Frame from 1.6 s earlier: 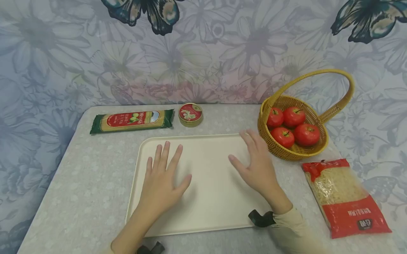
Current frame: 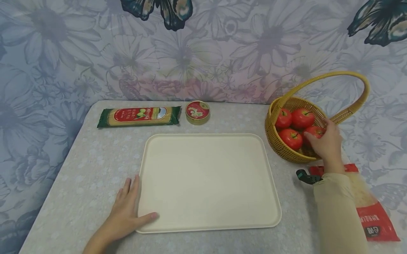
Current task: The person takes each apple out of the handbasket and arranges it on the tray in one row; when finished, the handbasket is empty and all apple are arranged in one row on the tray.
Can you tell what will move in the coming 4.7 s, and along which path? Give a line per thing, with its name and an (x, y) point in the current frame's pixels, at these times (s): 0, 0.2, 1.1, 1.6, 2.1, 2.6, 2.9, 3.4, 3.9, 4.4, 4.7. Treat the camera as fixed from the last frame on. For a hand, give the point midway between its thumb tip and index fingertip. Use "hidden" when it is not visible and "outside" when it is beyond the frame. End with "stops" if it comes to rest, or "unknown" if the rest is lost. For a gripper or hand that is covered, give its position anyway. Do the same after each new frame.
red apple: (314, 134) (313, 133) (311, 132) (313, 128) (251, 136) (175, 148) (157, 154) (151, 155) (154, 156) stops
right hand: (311, 124) (310, 126) (306, 129) (306, 122) (241, 133) (166, 147) (148, 152) (142, 154) (146, 152) (196, 139) (247, 129)

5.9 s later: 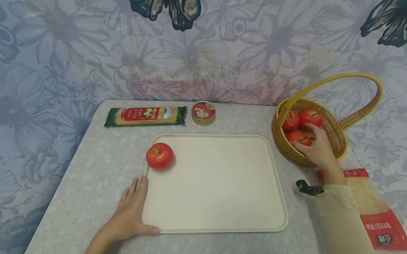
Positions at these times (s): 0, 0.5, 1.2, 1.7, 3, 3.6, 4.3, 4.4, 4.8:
red apple: (298, 140) (300, 140) (301, 139) (310, 131) (204, 152) (192, 155) stops
right hand: (294, 132) (294, 134) (294, 136) (302, 127) (195, 150) (183, 153) stops

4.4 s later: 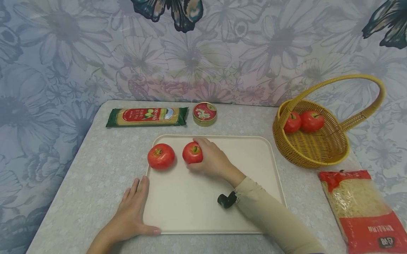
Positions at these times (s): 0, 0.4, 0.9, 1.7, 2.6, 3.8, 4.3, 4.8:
red apple: (292, 122) (292, 122) (292, 122) (292, 122) (293, 120) (297, 121) (312, 126) (288, 138)
right hand: (186, 152) (187, 153) (193, 149) (289, 127) (286, 118) (289, 118) (304, 120) (277, 134)

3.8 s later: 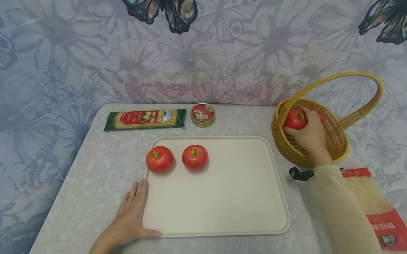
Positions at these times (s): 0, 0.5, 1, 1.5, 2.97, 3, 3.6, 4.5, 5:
red apple: (295, 120) (310, 124) (286, 137) (242, 151) (229, 156) stops
right hand: (287, 117) (301, 119) (275, 133) (233, 151) (221, 155) (221, 155) (240, 148) (302, 116) (306, 115)

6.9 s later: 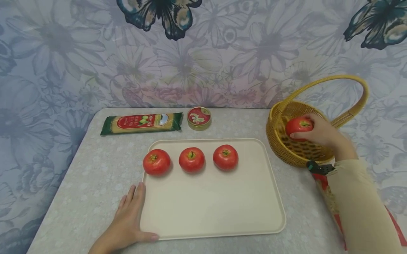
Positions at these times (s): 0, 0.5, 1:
red apple: (299, 128) (290, 136) (263, 156)
right hand: (291, 126) (280, 134) (254, 155)

